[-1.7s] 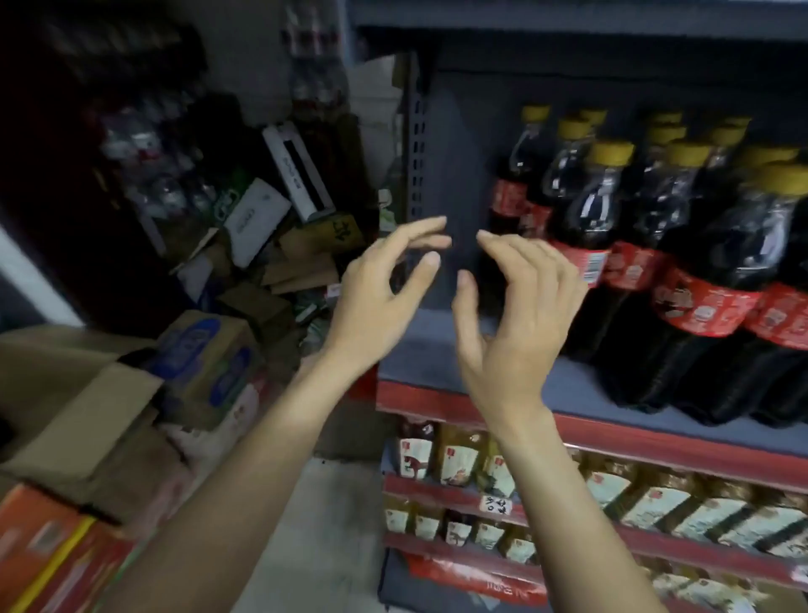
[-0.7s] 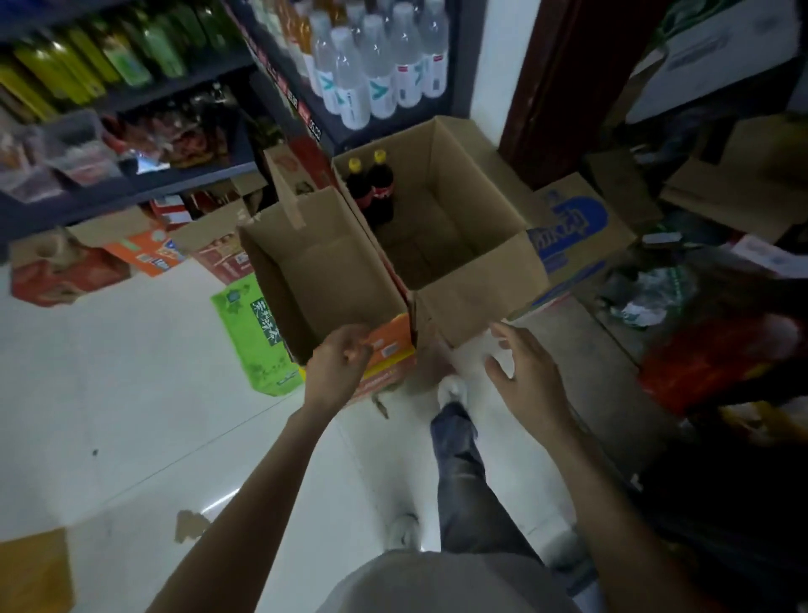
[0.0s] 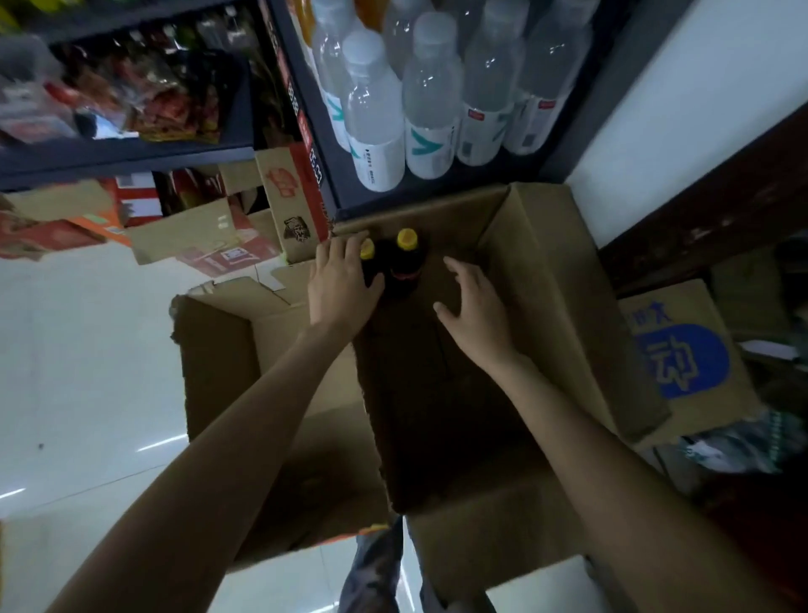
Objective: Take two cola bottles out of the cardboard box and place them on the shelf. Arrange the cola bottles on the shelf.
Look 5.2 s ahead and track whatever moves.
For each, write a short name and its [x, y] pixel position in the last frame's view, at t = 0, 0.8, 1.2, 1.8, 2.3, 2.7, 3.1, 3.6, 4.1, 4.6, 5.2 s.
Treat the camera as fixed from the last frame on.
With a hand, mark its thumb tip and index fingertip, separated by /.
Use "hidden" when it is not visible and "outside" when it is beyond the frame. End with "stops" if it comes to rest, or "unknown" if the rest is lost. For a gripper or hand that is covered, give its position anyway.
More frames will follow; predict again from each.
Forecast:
cola bottle with yellow cap: [371, 269] [370, 273] [400, 347] outside hidden hidden hidden hidden hidden hidden hidden
cola bottle with yellow cap: [405, 265] [437, 268] [523, 371] outside hidden hidden hidden hidden hidden hidden hidden
left hand: [379, 272]/[361, 232] [378, 271]/[368, 251] [417, 339]/[402, 290] unknown
right hand: [435, 301]/[445, 255] [413, 275]/[442, 239] [494, 373]/[571, 344] outside unknown

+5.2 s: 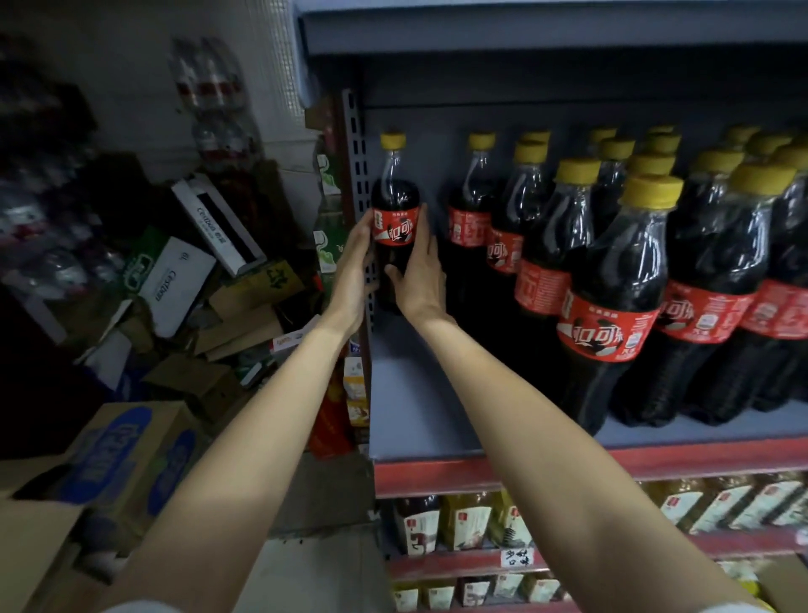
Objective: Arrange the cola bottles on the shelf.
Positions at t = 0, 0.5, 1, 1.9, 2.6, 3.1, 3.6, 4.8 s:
cola bottle with yellow cap: [606, 324] [606, 324] [599, 322] [405, 251] [419, 246] [419, 246] [419, 246] hidden
cola bottle with yellow cap: [508, 248] [508, 248] [508, 248] [508, 248] [508, 248] [496, 253] [429, 278] [407, 272]
left hand: [367, 227]/[373, 210] [403, 275]/[412, 255] [566, 370]/[552, 317] [403, 299]/[370, 247] [455, 285]/[447, 249] [508, 291]/[472, 240] [441, 311]/[386, 254] [499, 291]/[511, 271]
right hand: [391, 265]/[426, 204] [457, 318]/[449, 285] [565, 397]/[671, 321] [403, 301]/[433, 219] [509, 335]/[505, 294] [536, 351]/[525, 321] [432, 365]/[456, 271] [505, 364]/[574, 292]

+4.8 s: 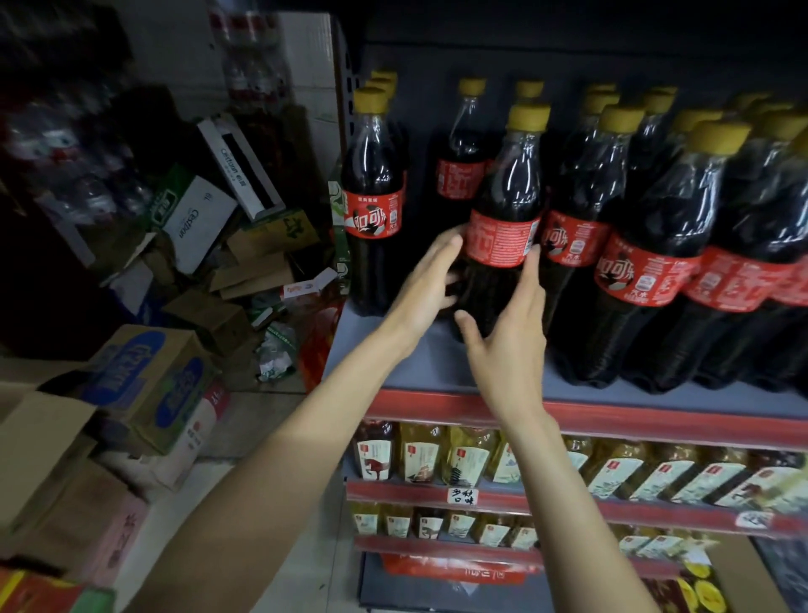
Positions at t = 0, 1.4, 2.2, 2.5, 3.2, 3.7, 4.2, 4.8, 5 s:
cola bottle with yellow cap: [500, 238] [362, 245] stops
cola bottle with yellow cap: [461, 178] [461, 178] [457, 178] [454, 175] [433, 173] stops
cola bottle with yellow cap: [573, 238] [573, 238] [573, 238] [573, 238] [573, 238] [573, 238] [573, 238] [514, 239] [479, 230]
left hand: [458, 239]/[476, 222] [360, 290]/[326, 226] [395, 289]/[336, 219] [386, 288]/[336, 217] [375, 289]/[335, 216] [376, 292]/[337, 222] [476, 271]/[481, 235] [495, 249]/[483, 210] [464, 246]/[442, 210]
right hand: [460, 312]/[534, 248] [353, 307]/[400, 222] [431, 244]/[467, 191] [436, 222]/[479, 167] [418, 224]/[464, 162] [417, 223]/[458, 157] [511, 307]/[532, 266] [489, 294]/[572, 229] [453, 275]/[505, 232]

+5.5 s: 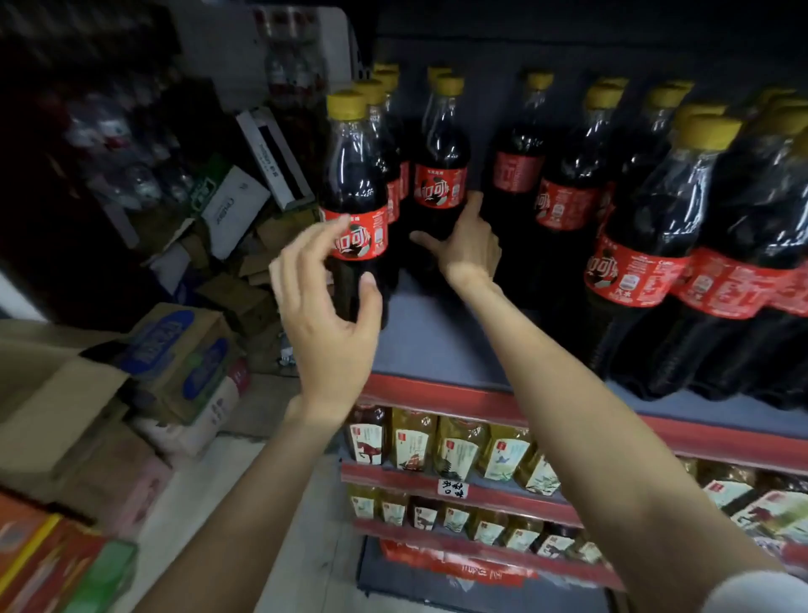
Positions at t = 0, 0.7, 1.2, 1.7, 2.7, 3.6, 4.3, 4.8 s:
cola bottle with yellow cap: [439, 186] [506, 196] [506, 196] [506, 196] [506, 196] hidden hidden hidden
cola bottle with yellow cap: [634, 270] [634, 270] [553, 260] [439, 213] [457, 203] stops
cola bottle with yellow cap: [727, 284] [727, 284] [727, 284] [727, 284] [720, 279] [435, 239] [420, 236] [420, 236]
left hand: [364, 270]/[344, 218] [539, 287]/[546, 260] [510, 290]/[512, 247] [426, 266]/[414, 241] [655, 282]/[650, 271] [422, 299]/[410, 253] [404, 299]/[391, 255] [539, 241]/[512, 191]
right hand: [414, 232]/[471, 197] [624, 339]/[617, 313] [514, 320]/[597, 240] [423, 269]/[468, 192] [629, 330]/[772, 292] [414, 292]/[454, 224] [446, 287]/[474, 232] [595, 294]/[598, 253]

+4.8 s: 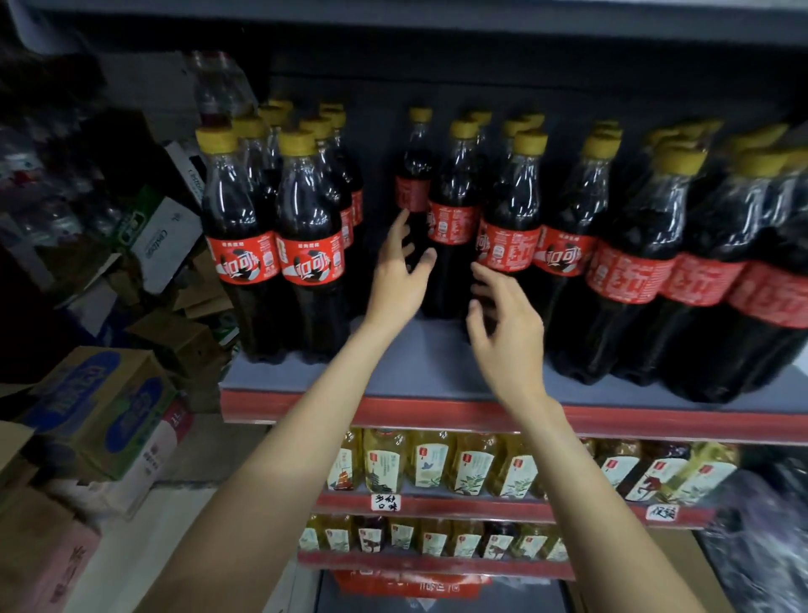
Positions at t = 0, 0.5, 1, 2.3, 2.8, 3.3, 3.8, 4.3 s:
cola bottle with yellow cap: [413, 193] [413, 193] [417, 192] [402, 205] [385, 192] [384, 191] [384, 190] hidden
cola bottle with yellow cap: [452, 222] [461, 220] [462, 219] [462, 219] [462, 219] [462, 219] [459, 218] [389, 212]
left hand: [431, 254]/[404, 211] [431, 231]/[438, 212] [430, 215]/[388, 171] [440, 264]/[431, 216] [321, 293]/[287, 233] [345, 286]/[340, 253] [427, 199]/[444, 202] [394, 267]/[394, 227]
right hand: [478, 299]/[476, 262] [449, 326]/[456, 254] [469, 337]/[450, 273] [407, 291]/[412, 281] [385, 239]/[408, 178] [394, 260]/[408, 183] [424, 296]/[466, 235] [389, 259]/[424, 197]

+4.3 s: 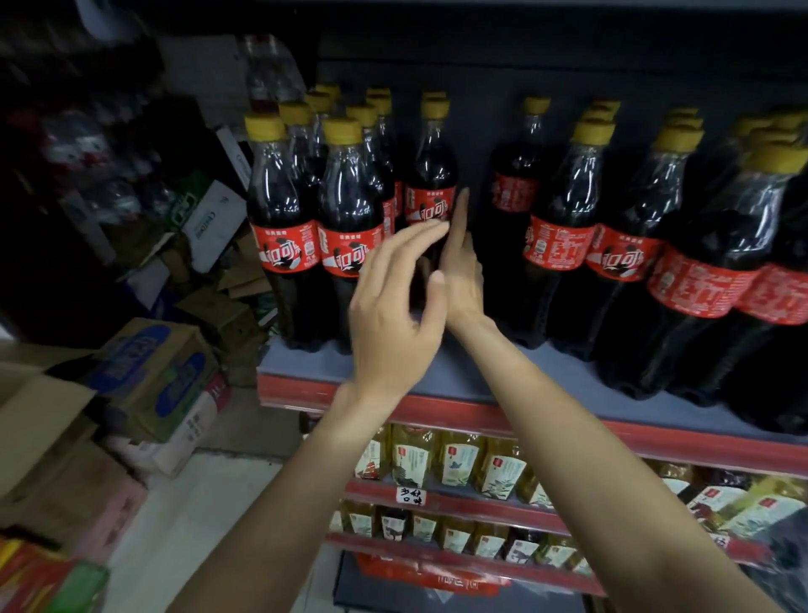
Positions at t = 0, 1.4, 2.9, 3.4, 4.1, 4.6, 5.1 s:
cola bottle with yellow cap: [621, 253] [621, 253] [621, 253] [619, 253] [449, 263] [411, 252] [403, 257]
left hand: [435, 264]/[438, 222] [513, 278]/[508, 236] [468, 297]/[464, 263] [608, 288]/[575, 239] [441, 307]/[404, 259] [410, 283]/[372, 247] [527, 225]/[524, 184]
right hand: [427, 254]/[468, 190] [553, 312]/[586, 274] [496, 301]/[508, 259] [573, 356]/[616, 299] [441, 332]/[472, 257] [411, 310]/[437, 247] [511, 305]/[514, 262]

